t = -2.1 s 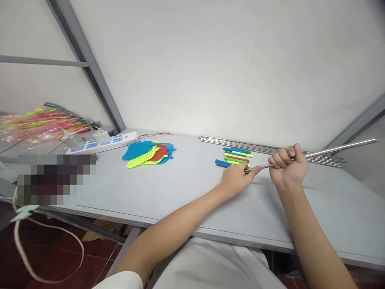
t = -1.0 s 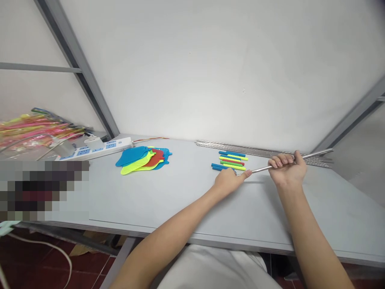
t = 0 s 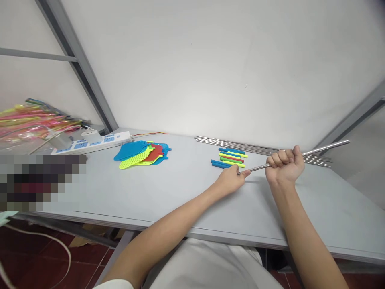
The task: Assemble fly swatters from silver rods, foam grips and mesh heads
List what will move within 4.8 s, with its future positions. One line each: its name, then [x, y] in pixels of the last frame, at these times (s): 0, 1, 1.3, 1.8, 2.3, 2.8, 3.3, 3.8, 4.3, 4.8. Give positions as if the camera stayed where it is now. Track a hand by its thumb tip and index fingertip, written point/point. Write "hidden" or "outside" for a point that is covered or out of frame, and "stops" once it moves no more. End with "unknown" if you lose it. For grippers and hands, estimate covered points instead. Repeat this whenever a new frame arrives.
silver telescopic rod: [284, 161] [284, 163] [284, 165] [284, 168] [282, 166] [282, 164] [281, 166] stops
left hand: [249, 171]/[239, 178] [250, 172]/[241, 177] [238, 170]/[234, 175] [242, 177]/[240, 182] [235, 178]/[237, 182] [240, 177]/[240, 185] [244, 178]/[243, 186] [242, 168]/[242, 179] [243, 171]/[239, 181] [245, 172]/[240, 183]
right hand: [297, 148]/[292, 163] [296, 150]/[295, 164] [303, 155]/[302, 166] [303, 158]/[303, 168] [301, 153]/[298, 166] [298, 150]/[294, 163] [295, 151]/[294, 164] [291, 155]/[292, 166] [295, 157]/[297, 167] [296, 155]/[297, 166]

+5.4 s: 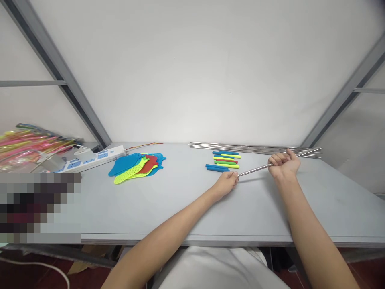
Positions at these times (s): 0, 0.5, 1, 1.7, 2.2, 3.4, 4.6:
silver telescopic rod: [272, 165] [272, 165] [264, 165] [253, 165] [256, 175] [252, 180] [252, 182]
left hand: [240, 172]/[237, 182] [239, 172]/[239, 183] [243, 173]/[243, 187] [247, 177]/[248, 190] [252, 188]/[256, 193] [249, 180]/[244, 194] [250, 183]/[245, 196]
right hand: [286, 150]/[289, 161] [286, 152]/[290, 161] [273, 150]/[279, 158] [256, 151]/[255, 152] [270, 153]/[272, 153] [276, 150]/[278, 159] [274, 150]/[275, 161]

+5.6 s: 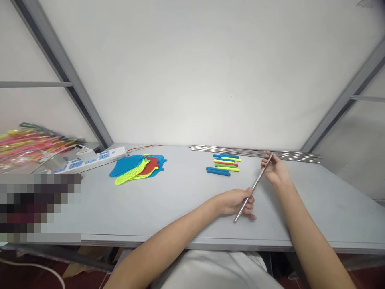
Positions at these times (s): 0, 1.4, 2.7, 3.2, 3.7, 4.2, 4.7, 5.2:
silver telescopic rod: [254, 187] [252, 189] [249, 188] [248, 190] [250, 188] [241, 177] stops
left hand: [254, 188]/[251, 202] [253, 192]/[249, 201] [252, 194]/[245, 199] [251, 193]/[244, 199] [252, 188]/[248, 198] [239, 178]/[236, 187] [241, 180]/[236, 185] [241, 179]/[236, 183]
right hand: [271, 155]/[271, 153] [272, 156]/[272, 163] [270, 156]/[269, 164] [269, 157]/[268, 166] [267, 156]/[268, 163] [273, 162]/[273, 166] [276, 160]/[273, 170] [273, 162]/[270, 170]

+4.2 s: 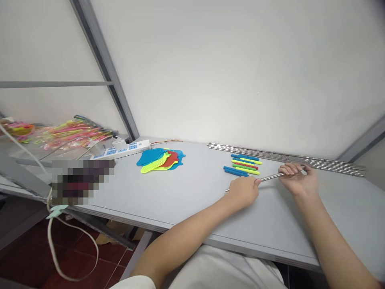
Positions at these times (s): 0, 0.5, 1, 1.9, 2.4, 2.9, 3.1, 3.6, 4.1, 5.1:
left hand: [261, 181]/[256, 189] [262, 183]/[256, 188] [263, 182]/[255, 186] [262, 186]/[254, 188] [259, 184]/[252, 184] [253, 178]/[249, 180] [256, 184]/[253, 185] [252, 182]/[250, 182] [258, 185]/[256, 185] [258, 176]/[252, 182]
right hand: [302, 168]/[302, 173] [308, 166]/[302, 177] [303, 167]/[298, 176] [289, 163]/[293, 177] [294, 164]/[296, 177] [307, 166]/[307, 175] [307, 168]/[306, 179] [304, 169]/[302, 181] [301, 164]/[299, 179] [308, 169]/[308, 181]

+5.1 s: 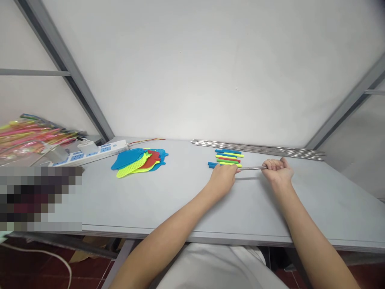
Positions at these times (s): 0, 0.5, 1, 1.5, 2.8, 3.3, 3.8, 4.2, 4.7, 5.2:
left hand: [239, 170]/[235, 175] [238, 176]/[236, 179] [240, 175]/[234, 184] [238, 175]/[233, 183] [244, 177]/[239, 186] [243, 173]/[238, 178] [242, 177]/[236, 181] [241, 177]/[234, 182] [240, 178]/[235, 184] [242, 180]/[240, 190]
right hand: [282, 159]/[282, 169] [285, 155]/[283, 168] [284, 154]/[282, 167] [278, 154]/[279, 166] [277, 152]/[278, 165] [278, 156]/[280, 167] [273, 161]/[277, 169] [271, 161]/[276, 169] [270, 161]/[274, 170] [275, 152]/[277, 164]

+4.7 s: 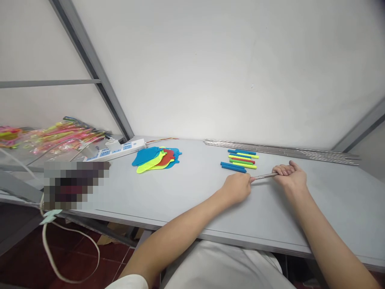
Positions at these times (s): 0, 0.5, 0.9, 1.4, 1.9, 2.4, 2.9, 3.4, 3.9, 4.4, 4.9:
silver telescopic rod: [260, 177] [266, 177] [267, 177] [269, 178] [271, 177] [267, 179] [268, 179] [267, 180] [264, 178] [263, 176] [266, 173]
left hand: [254, 179]/[249, 185] [257, 181]/[254, 191] [258, 182]/[255, 193] [260, 182]/[257, 195] [263, 179]/[261, 194] [262, 187]/[256, 193] [260, 186]/[258, 197] [260, 187]/[258, 199] [259, 186]/[258, 199] [258, 177]/[258, 192] [257, 175]/[254, 187]
right hand: [288, 163]/[294, 173] [295, 153]/[298, 166] [297, 151]/[299, 165] [301, 150]/[300, 165] [299, 150]/[301, 165] [293, 152]/[298, 167] [297, 148]/[297, 164] [292, 149]/[292, 165] [282, 151]/[284, 166] [284, 151]/[286, 165] [293, 152]/[296, 165]

